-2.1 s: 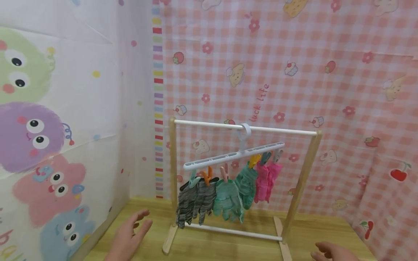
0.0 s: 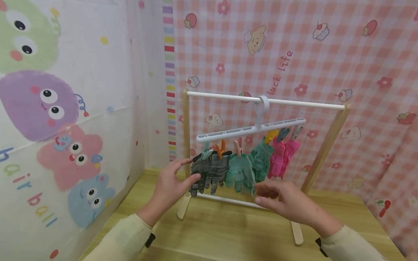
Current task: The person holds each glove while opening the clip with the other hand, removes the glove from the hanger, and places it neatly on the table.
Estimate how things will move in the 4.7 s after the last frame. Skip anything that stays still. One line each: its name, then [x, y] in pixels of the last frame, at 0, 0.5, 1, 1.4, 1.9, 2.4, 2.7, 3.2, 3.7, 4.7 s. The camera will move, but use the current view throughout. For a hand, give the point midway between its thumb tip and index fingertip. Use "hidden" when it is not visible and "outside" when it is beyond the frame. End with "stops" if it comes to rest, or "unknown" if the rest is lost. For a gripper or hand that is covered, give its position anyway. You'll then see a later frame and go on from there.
gray striped glove: [199, 173] [199, 172] [199, 172] [199, 172] [189, 175] [186, 180] [183, 183] [165, 199] [138, 204] [136, 206]
left hand: [196, 166] [196, 165] [197, 165] [196, 169] [186, 167] [184, 171] [183, 173] [167, 185] [144, 188] [163, 187]
right hand: [251, 191] [237, 180] [219, 164] [213, 158] [203, 148] [200, 146] [199, 145] [198, 144] [199, 145] [225, 175]

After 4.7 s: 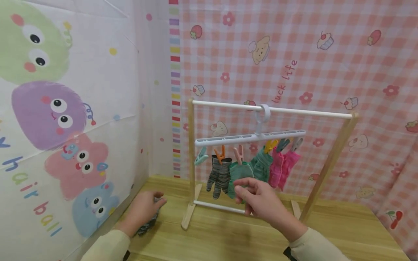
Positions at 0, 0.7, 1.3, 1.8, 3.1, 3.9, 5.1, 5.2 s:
gray striped glove: [148, 224] [148, 224] [148, 224] [148, 224] [148, 224] [148, 224] [139, 211] [139, 210]
gray striped glove: [219, 175] [219, 175] [217, 182] [216, 184] [206, 232] [169, 218] [174, 228] [174, 228]
left hand: [167, 195] [209, 174] [210, 178] [208, 181] [199, 223] [161, 210] stops
right hand: [231, 183] [227, 167] [223, 155] [219, 153] stops

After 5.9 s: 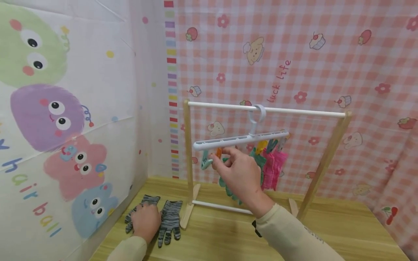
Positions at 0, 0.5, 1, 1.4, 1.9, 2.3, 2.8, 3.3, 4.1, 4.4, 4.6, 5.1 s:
green glove: [229, 188] [229, 188] [229, 188] [229, 188] [230, 178] [231, 182] [224, 187] [214, 204] [199, 236] [201, 234] [203, 234] [203, 228]
left hand: [160, 211] [163, 208] [199, 190] [215, 174] [223, 170] [224, 175] [221, 179] [215, 195] [195, 219] [197, 217] [197, 216] [197, 213]
right hand: [214, 153] [230, 165] [246, 164] [236, 153] [232, 150] [229, 150] [227, 149] [226, 151] [226, 151] [226, 151] [227, 152] [252, 172]

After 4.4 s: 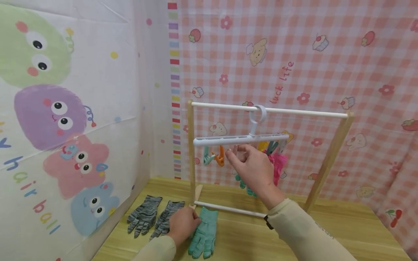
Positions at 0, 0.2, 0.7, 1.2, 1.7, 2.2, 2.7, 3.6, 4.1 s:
green glove: [246, 185] [246, 185] [246, 185] [246, 185] [246, 185] [246, 185] [246, 185] [249, 164] [248, 184]
left hand: [199, 217] [199, 216] [200, 213] [209, 207] [220, 192] [238, 189] [249, 186] [246, 175] [240, 182]
right hand: [229, 152] [229, 152] [255, 173] [264, 176] [262, 162] [261, 152] [257, 146] [256, 147] [254, 149]

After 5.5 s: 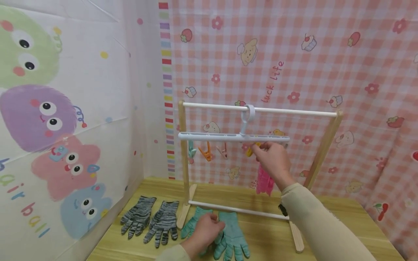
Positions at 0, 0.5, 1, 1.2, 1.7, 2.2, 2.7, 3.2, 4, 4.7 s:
pink glove: [263, 180] [263, 180] [263, 180] [263, 180] [263, 180] [263, 180] [273, 168] [264, 180] [261, 192] [260, 209]
left hand: [220, 216] [219, 214] [210, 214] [211, 213] [228, 203] [250, 183] [260, 168] [254, 180] [257, 184] [254, 196]
right hand: [249, 148] [253, 150] [280, 163] [286, 156] [272, 151] [267, 151] [268, 152] [266, 156] stops

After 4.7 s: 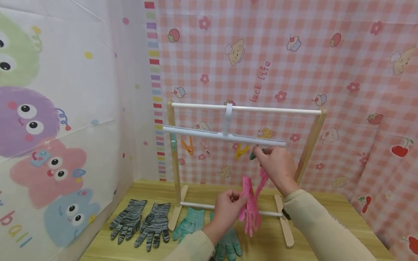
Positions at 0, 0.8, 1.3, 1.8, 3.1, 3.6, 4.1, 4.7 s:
pink glove: [250, 207] [264, 242] stops
pink glove: [262, 181] [262, 181] [262, 181] [262, 181] [277, 161] [271, 161] [283, 190] [279, 197]
left hand: [245, 195] [253, 225] [244, 240] [221, 245] [257, 169] [256, 166] [253, 192] [254, 200]
right hand: [253, 155] [257, 153] [274, 198] [273, 213] [281, 216] [281, 215] [281, 198] [271, 171]

